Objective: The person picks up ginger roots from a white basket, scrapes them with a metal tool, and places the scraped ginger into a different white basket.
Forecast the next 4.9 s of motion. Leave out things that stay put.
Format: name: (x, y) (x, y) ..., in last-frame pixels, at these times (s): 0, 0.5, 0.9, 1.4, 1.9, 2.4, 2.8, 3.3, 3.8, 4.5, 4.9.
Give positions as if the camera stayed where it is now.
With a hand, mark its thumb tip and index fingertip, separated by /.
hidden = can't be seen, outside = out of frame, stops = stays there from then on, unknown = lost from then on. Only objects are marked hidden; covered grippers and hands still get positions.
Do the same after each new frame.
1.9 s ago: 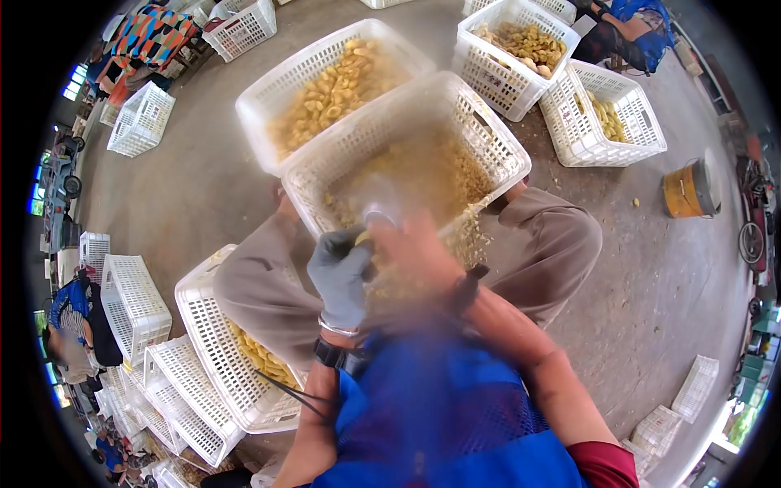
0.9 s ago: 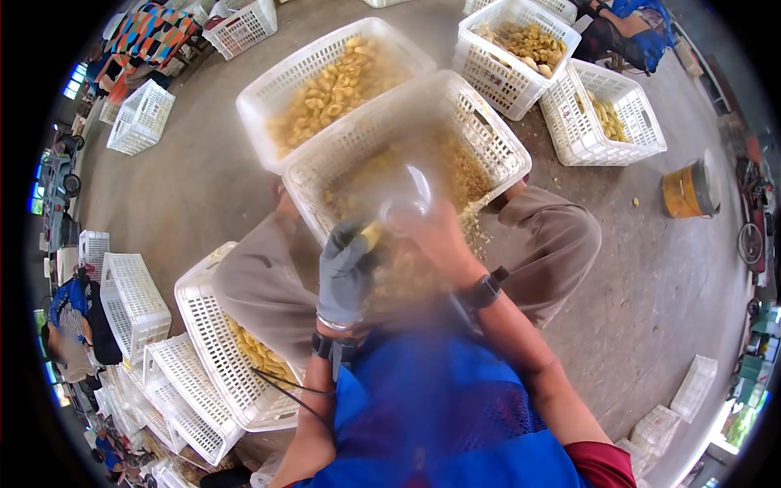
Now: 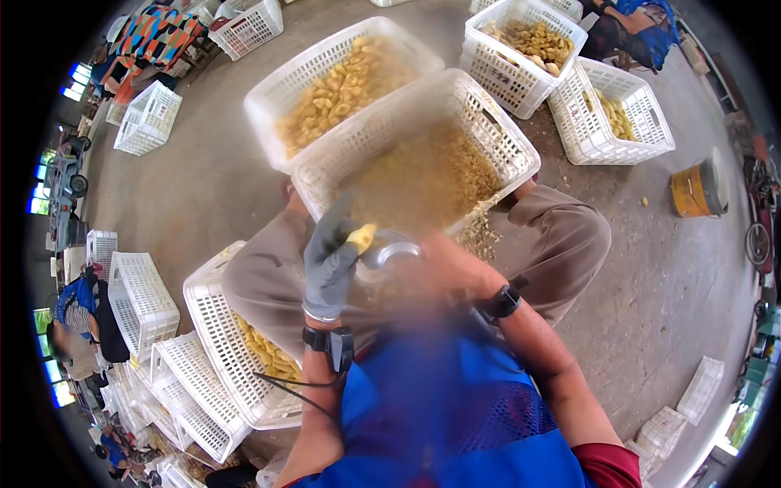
curved metal scraping tool: (390, 251) (391, 256) (396, 258) (396, 261) (391, 268) (394, 271) (394, 271) (399, 273) (397, 279) (440, 222) (445, 219)
small yellow ginger root: (362, 237) (370, 241) (374, 235) (379, 233) (372, 244) (376, 240) (384, 239) (384, 237) (381, 236) (390, 246) (399, 237)
left hand: (355, 245)/(348, 197) (361, 247)/(368, 219) (372, 244)/(361, 209) (386, 246)/(356, 198) (358, 246)/(370, 231) (381, 249)/(374, 222) (382, 249)/(374, 216) (390, 251)/(382, 224) (374, 251)/(389, 231) (386, 254)/(388, 213) (401, 250)/(387, 195)
right hand: (390, 262)/(396, 269) (393, 272)/(416, 286) (397, 281)/(407, 284) (396, 288)/(402, 294) (387, 288)/(402, 302) (391, 292)/(397, 306) (391, 292)/(391, 300) (395, 288)/(393, 300) (396, 294)/(394, 307) (431, 230)/(425, 213) (436, 222)/(425, 235)

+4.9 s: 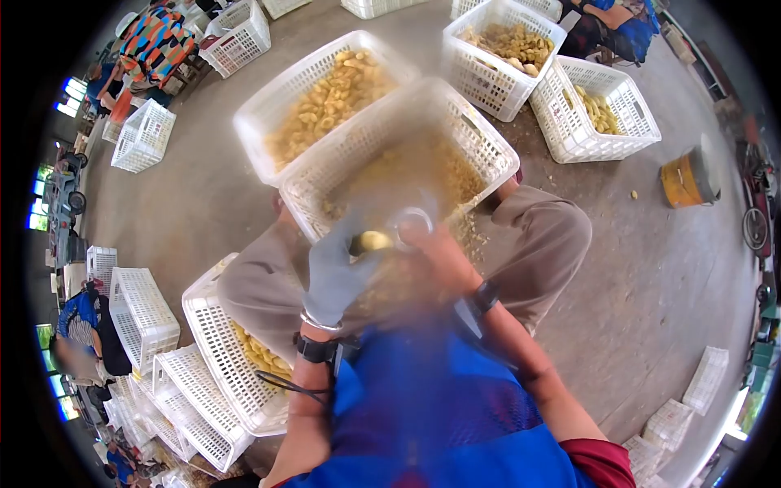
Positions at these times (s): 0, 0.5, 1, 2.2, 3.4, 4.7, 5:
curved metal scraping tool: (415, 221) (407, 219) (419, 204) (405, 214) (393, 210) (377, 211) (413, 191)
small yellow ginger root: (373, 240) (372, 221) (364, 227) (369, 240) (371, 243) (361, 229) (350, 225)
left hand: (376, 252)/(360, 201) (367, 233)/(367, 210) (351, 232)/(360, 216) (372, 253)/(366, 226) (370, 248)/(370, 238) (366, 236)/(362, 223) (350, 234)/(348, 214)
right hand: (406, 223)/(399, 238) (399, 218)/(397, 212) (401, 214)/(421, 176) (391, 223)/(389, 224) (383, 227)/(380, 220) (371, 219)/(371, 213) (397, 202)/(402, 197)

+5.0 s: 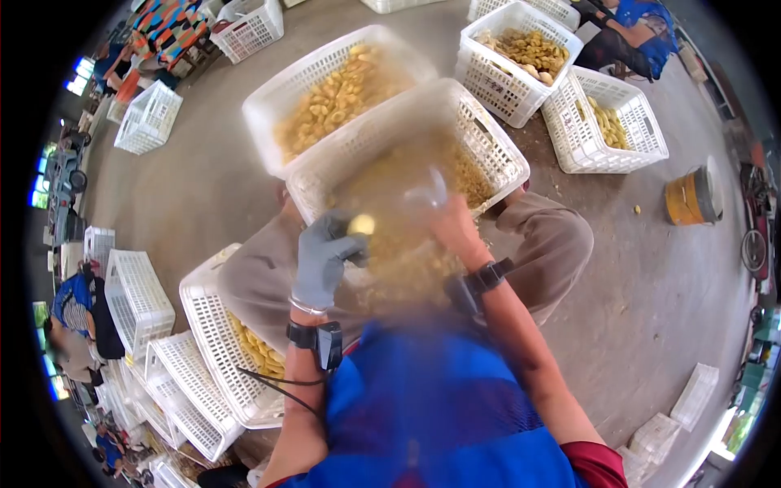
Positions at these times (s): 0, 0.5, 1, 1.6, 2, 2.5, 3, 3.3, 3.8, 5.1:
curved metal scraping tool: (426, 195) (385, 212) (423, 184) (385, 216) (416, 195) (404, 202) (400, 198) (423, 198) (409, 202) (399, 207)
small yellow ginger root: (361, 226) (367, 231) (354, 226) (366, 228) (361, 222) (371, 228) (375, 236) (365, 225) (374, 225) (367, 229)
left hand: (361, 236)/(359, 215) (372, 242)/(370, 225) (353, 237)/(353, 214) (367, 238)/(365, 220) (356, 234)/(352, 207) (370, 235)/(370, 219) (369, 242)/(372, 225) (361, 234)/(360, 210) (364, 232)/(366, 213) (375, 242)/(362, 205)
right hand: (409, 205)/(414, 200) (377, 221)/(377, 220) (408, 200)/(408, 200) (380, 226)/(378, 219) (400, 210)/(409, 189) (390, 213)/(387, 215) (387, 215)/(386, 214) (402, 206)/(400, 205) (396, 213)/(395, 217) (384, 221)/(386, 214)

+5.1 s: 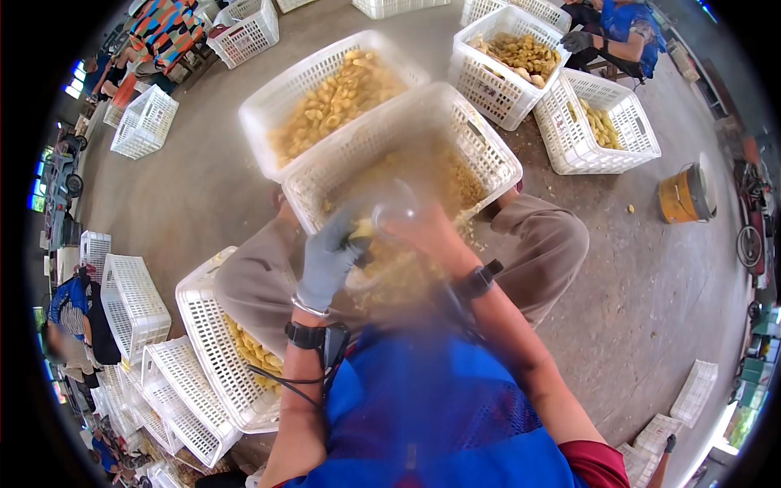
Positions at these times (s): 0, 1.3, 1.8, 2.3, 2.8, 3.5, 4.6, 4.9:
curved metal scraping tool: (394, 206) (419, 200) (403, 209) (396, 213) (405, 217) (409, 205) stops
small yellow ginger root: (362, 228) (368, 234) (364, 226) (366, 233) (368, 241) (381, 239) (372, 229) (368, 229)
left hand: (371, 240)/(358, 205) (363, 247)/(352, 204) (362, 237)/(355, 211) (366, 243)/(361, 218) (358, 249)/(360, 228) (381, 255)/(381, 223) (369, 234)/(370, 220) (359, 232)/(368, 222)
right hand: (379, 220)/(381, 213) (400, 224)/(399, 208) (388, 219)/(389, 218) (384, 223)/(385, 224) (388, 236)/(387, 233) (394, 221)/(392, 221) (392, 212)/(389, 210) (389, 211)/(391, 203)

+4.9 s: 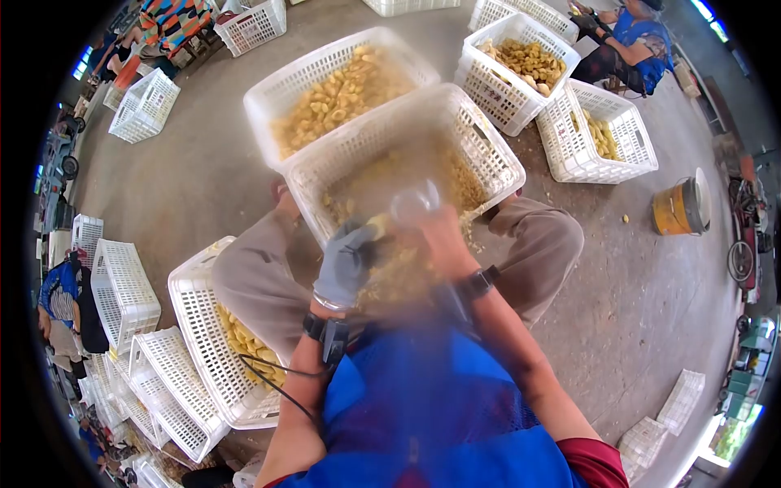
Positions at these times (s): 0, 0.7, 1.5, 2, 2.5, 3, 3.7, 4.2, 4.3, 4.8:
curved metal scraping tool: (416, 201) (429, 198) (413, 199) (413, 183) (389, 168) (403, 182) (420, 186) (424, 186) (423, 185) hidden
small yellow ginger root: (377, 224) (377, 233) (354, 228) hidden hidden hidden hidden hidden hidden hidden
left hand: (368, 227)/(377, 217) (369, 233)/(373, 227) (341, 227)/(353, 221) (202, 304)/(201, 302) (194, 251)/(187, 246) (324, 112)/(324, 105) (400, 91)/(404, 86) (409, 98)/(412, 98) (415, 93)/(417, 93) (363, 103)/(368, 89)
right hand: (400, 207)/(401, 200) (415, 205)/(414, 202) (399, 205)/(398, 199) (404, 189)/(405, 196) (379, 175)/(385, 183) (392, 180)/(398, 192) (412, 182)/(416, 185) (416, 185)/(417, 185) (413, 183)/(417, 185) (421, 196)/(420, 191)

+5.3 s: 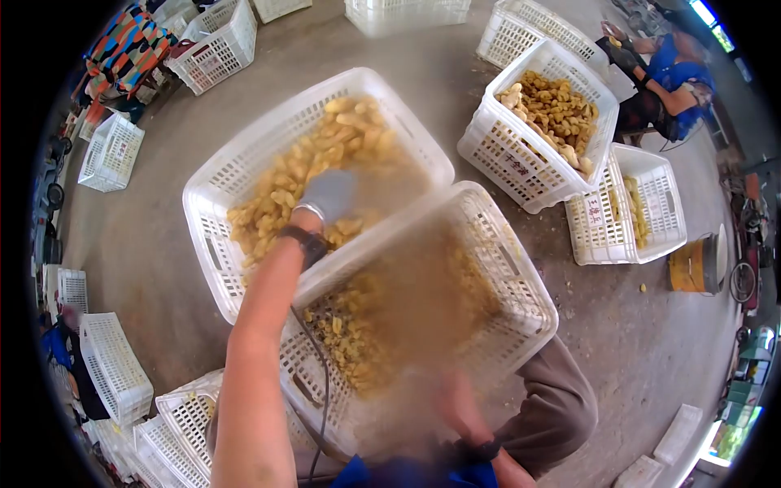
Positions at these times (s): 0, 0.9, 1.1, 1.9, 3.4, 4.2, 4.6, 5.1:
curved metal scraping tool: hidden (472, 472) (484, 448) (470, 348) (474, 366) (468, 405) (458, 374) (470, 372)
large knobby ginger root: hidden (357, 454) (375, 455) (401, 379) (409, 394) (396, 398) (396, 391) (361, 395)
left hand: (351, 199)/(356, 168) (356, 477)/(346, 410) (369, 474)/(377, 409) (404, 392)/(415, 377) (397, 405)/(399, 371) (401, 418)/(409, 366) (400, 411)/(408, 369) (350, 412)/(356, 364)
right hand: (408, 381)/(420, 371) (452, 487)/(453, 467) (461, 466)/(464, 440) (438, 367)/(436, 332) (448, 400)/(440, 369) (454, 416)/(447, 391) (438, 380)/(437, 369) (455, 374)/(454, 346)

